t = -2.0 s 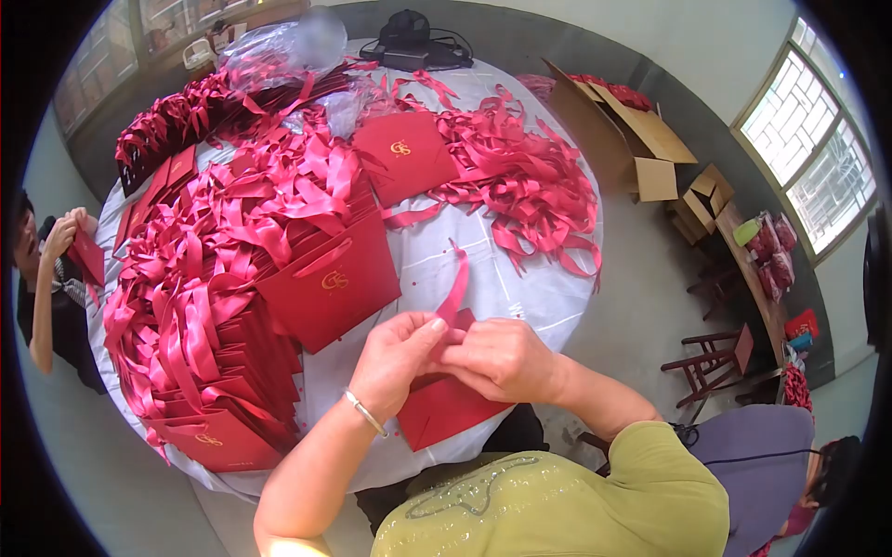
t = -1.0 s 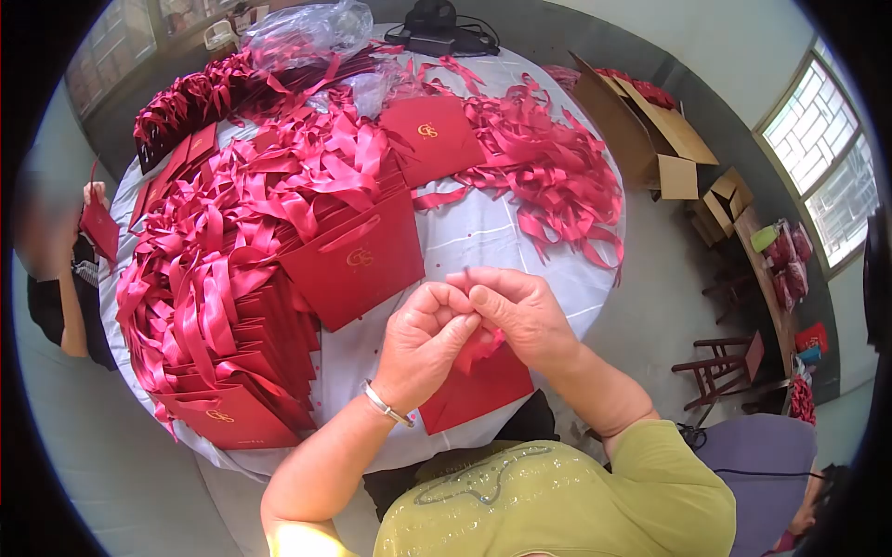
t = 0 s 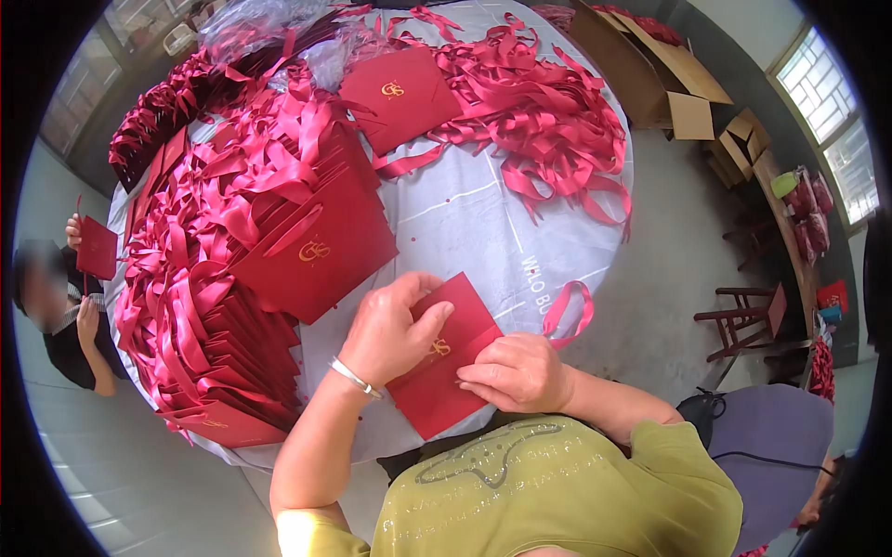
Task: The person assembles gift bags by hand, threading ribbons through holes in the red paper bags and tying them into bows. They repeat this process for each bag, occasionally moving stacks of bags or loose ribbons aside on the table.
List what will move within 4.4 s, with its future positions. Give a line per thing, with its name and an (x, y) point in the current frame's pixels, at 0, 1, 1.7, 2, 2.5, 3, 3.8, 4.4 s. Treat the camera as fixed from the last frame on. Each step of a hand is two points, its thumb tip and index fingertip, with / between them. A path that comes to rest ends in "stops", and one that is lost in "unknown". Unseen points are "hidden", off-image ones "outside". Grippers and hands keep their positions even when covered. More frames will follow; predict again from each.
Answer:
small red paper gift bag with gold logo: (445, 356) (446, 381) (447, 386) (448, 386) (449, 389) (448, 396) (446, 401) (470, 405)
pink satin ribbon: (571, 309) (571, 314) (568, 317) (567, 318) (564, 320) (559, 321) (474, 324) (539, 343)
left hand: (439, 302)/(431, 290) (433, 322)/(451, 329) (440, 330)/(463, 324) (441, 330)/(464, 325) (439, 330)/(453, 331) (434, 330)/(441, 330) (441, 346)/(449, 336) (472, 363)/(451, 346)
right hand: (469, 381)/(471, 373) (475, 332)/(469, 324) (484, 339)/(477, 332) (484, 335)/(477, 325) (471, 343)/(462, 338) (455, 340)/(454, 334) (452, 343)/(459, 321) (461, 353)/(447, 340)

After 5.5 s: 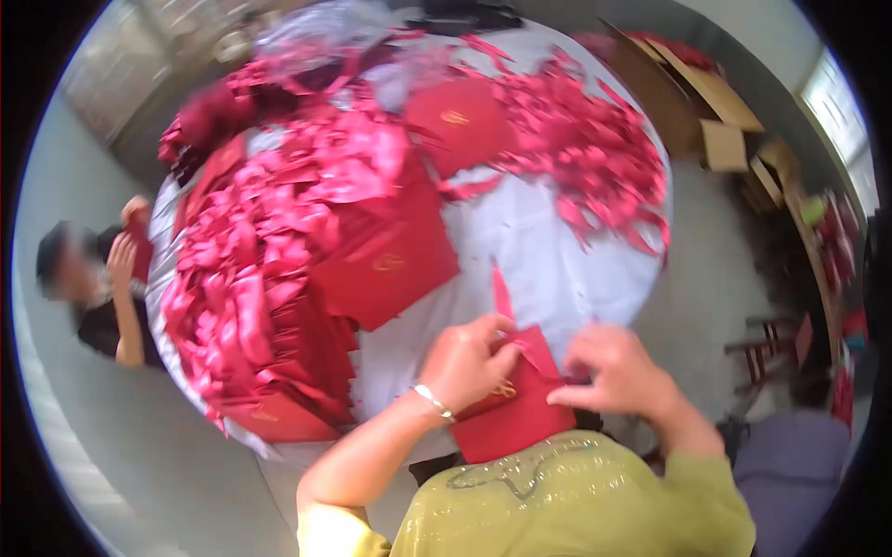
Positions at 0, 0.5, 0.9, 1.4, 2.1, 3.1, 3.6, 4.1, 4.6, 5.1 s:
small red paper gift bag with gold logo: (509, 400) (502, 404) (505, 407) (529, 389) (509, 405) (521, 399) stops
pink satin ribbon: (527, 348) (509, 343) (535, 371) (516, 371) (501, 396) (509, 387) (508, 386) (504, 391) (507, 384) (505, 383)
left hand: (514, 347)/(508, 329) (510, 350)/(510, 335) (511, 350)/(520, 335) (508, 357)/(518, 351) (511, 350)/(521, 344) stops
right hand: (557, 391)/(578, 367) (531, 415)/(534, 403) (574, 432)/(577, 410) outside (386, 531)/(373, 551) (382, 540)/outside (373, 555)/(357, 538) (376, 550)/(358, 528) (378, 548)/(359, 527) (376, 552)/(351, 524)

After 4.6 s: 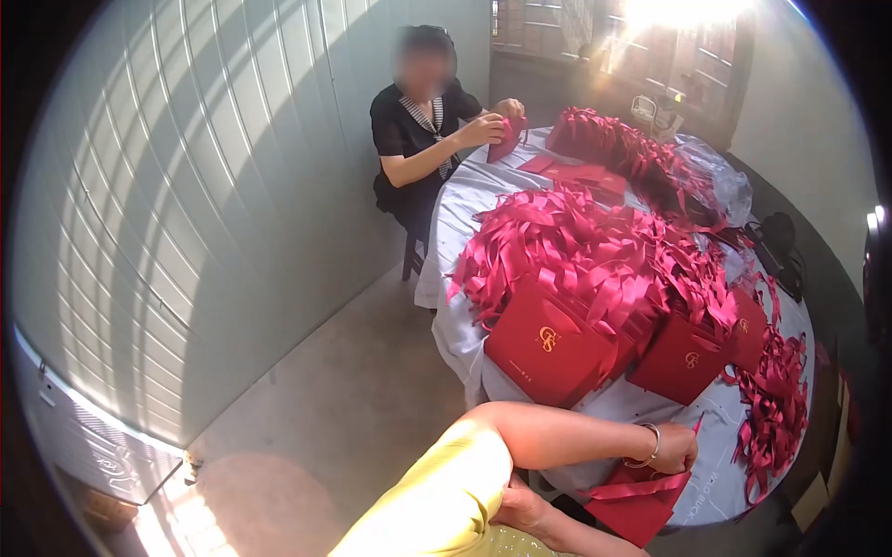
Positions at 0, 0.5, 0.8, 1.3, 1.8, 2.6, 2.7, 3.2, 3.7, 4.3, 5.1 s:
small red paper gift bag with gold logo: (638, 500) (638, 499) (636, 500) (636, 500) (643, 495) (644, 485) (648, 481) (656, 493) (679, 479) (661, 484) (659, 479)
pink satin ribbon: (644, 487) (646, 486) (646, 486) (645, 487) (651, 489) (685, 473) (689, 471) (699, 432) (688, 469) (678, 463) (713, 464)
left hand: (676, 468)/(680, 471) (676, 468)/(680, 470) (675, 468)/(680, 471) (676, 468)/(680, 469) (673, 473)/(677, 474) (685, 467)/(685, 466) (689, 462)/(688, 463) (689, 468)/(691, 462) (694, 458)/(701, 458) (685, 450)/(690, 452) (683, 454)/(682, 449)
right hand: (489, 493)/(459, 465) (487, 494)/(463, 457) (481, 508)/(454, 481) (477, 511)/(457, 477) (572, 539)/(585, 532) (706, 454)/(695, 461) (709, 449)/(699, 457) (699, 434)/(695, 442) (719, 415)/(716, 410) (672, 476)/(686, 476) (733, 437)/(740, 424)

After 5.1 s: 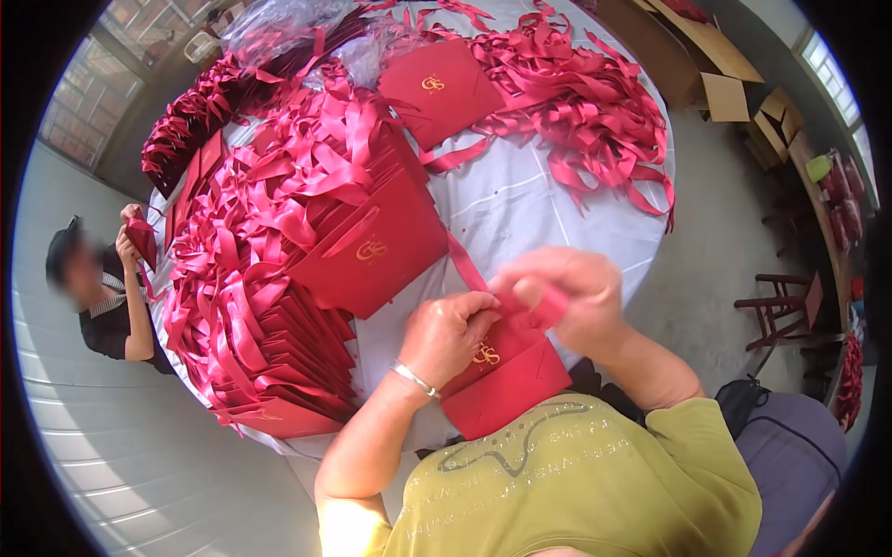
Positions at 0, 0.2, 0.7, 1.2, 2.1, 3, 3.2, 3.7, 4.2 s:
small red paper gift bag with gold logo: (499, 370) (500, 369) (500, 374) (490, 373) (514, 371) (525, 371) (522, 373) (519, 374) (517, 381)
pink satin ribbon: (537, 309) (529, 280) (550, 269) (500, 280) (506, 303) (513, 300) (510, 298) (519, 293) (517, 285)
left hand: (496, 317)/(492, 307) (499, 316)/(494, 306) (498, 318)/(491, 308) (492, 315)/(484, 303) (483, 325)/(488, 312) (485, 337)/(495, 339) (483, 338)/(490, 342) (486, 339)/(499, 339) (484, 337)/(497, 331)
right hand: (512, 292)/(504, 264) (577, 211)/(547, 197) (621, 187)/(553, 181) (542, 139)/(495, 159) (519, 310)/(511, 298) (529, 335)/(524, 328) (521, 342)/(514, 334) (516, 344)/(514, 340) (512, 352)/(512, 353)

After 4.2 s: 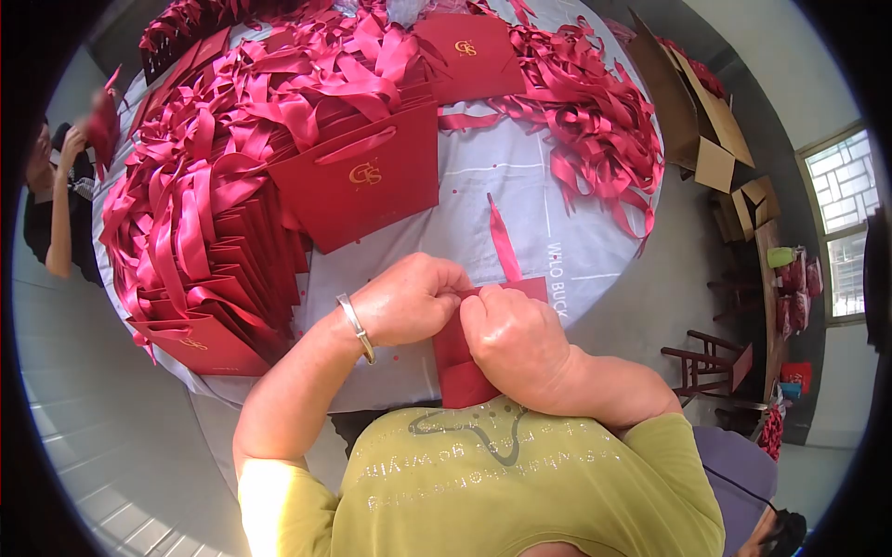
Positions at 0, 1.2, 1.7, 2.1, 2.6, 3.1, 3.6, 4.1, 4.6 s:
small red paper gift bag with gold logo: (481, 355) (509, 346) (513, 349) (508, 350) (506, 356) (510, 353) (510, 349) (513, 354) (515, 356)
pink satin ribbon: (506, 256) (543, 323) (540, 319) (525, 315) (510, 347) (515, 367) (518, 371) (523, 375) (514, 340)
left hand: (455, 302)/(467, 299) (476, 319)/(469, 294) (477, 319)/(497, 305) (476, 315)/(490, 313) (483, 315)/(492, 316) (474, 327)/(487, 326) (475, 325)/(488, 326) (480, 327)/(489, 329) (480, 334)/(485, 323)
right hand: (483, 324)/(485, 324) (574, 326)/(566, 318) (561, 335)/(567, 321) (549, 326)/(547, 313) (545, 343)/(547, 328) (502, 288)/(491, 280) (485, 304)/(459, 293) (488, 313)/(461, 301) (477, 233)/(471, 223)

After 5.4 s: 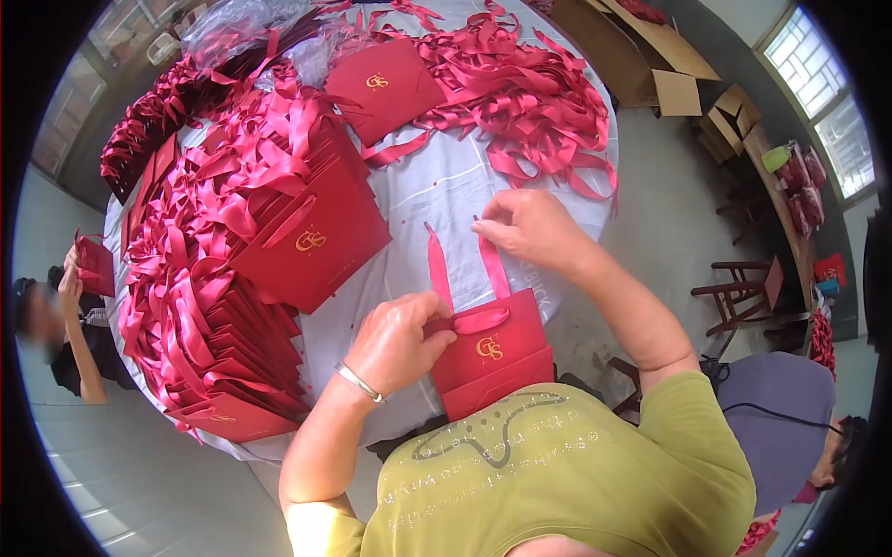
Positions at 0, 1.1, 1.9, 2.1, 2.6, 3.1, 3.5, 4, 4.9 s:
small red paper gift bag with gold logo: (489, 356) (489, 358) (500, 370) (505, 372) (504, 369) (492, 362) (637, 217) (472, 318) (472, 341)
pink satin ribbon: (477, 320) (479, 320) (493, 314) (497, 309) (498, 302) (479, 315) (463, 279) (437, 225) (417, 247)
left hand: (447, 337)/(440, 318) (446, 345)/(452, 316) (460, 349)/(468, 309) (480, 349)/(484, 312) (482, 349)/(488, 311) (437, 304)/(425, 273) (422, 298)/(418, 276) (392, 300)/(389, 297) (427, 279)/(453, 283)
right hand: (484, 228)/(492, 223) (414, 218)/(430, 210) (484, 240)/(507, 241) (481, 254)/(502, 253) (493, 234)/(507, 236) (540, 391)/(528, 369) (652, 264)/(654, 239) (490, 343)/(495, 305) (449, 266)/(452, 258)

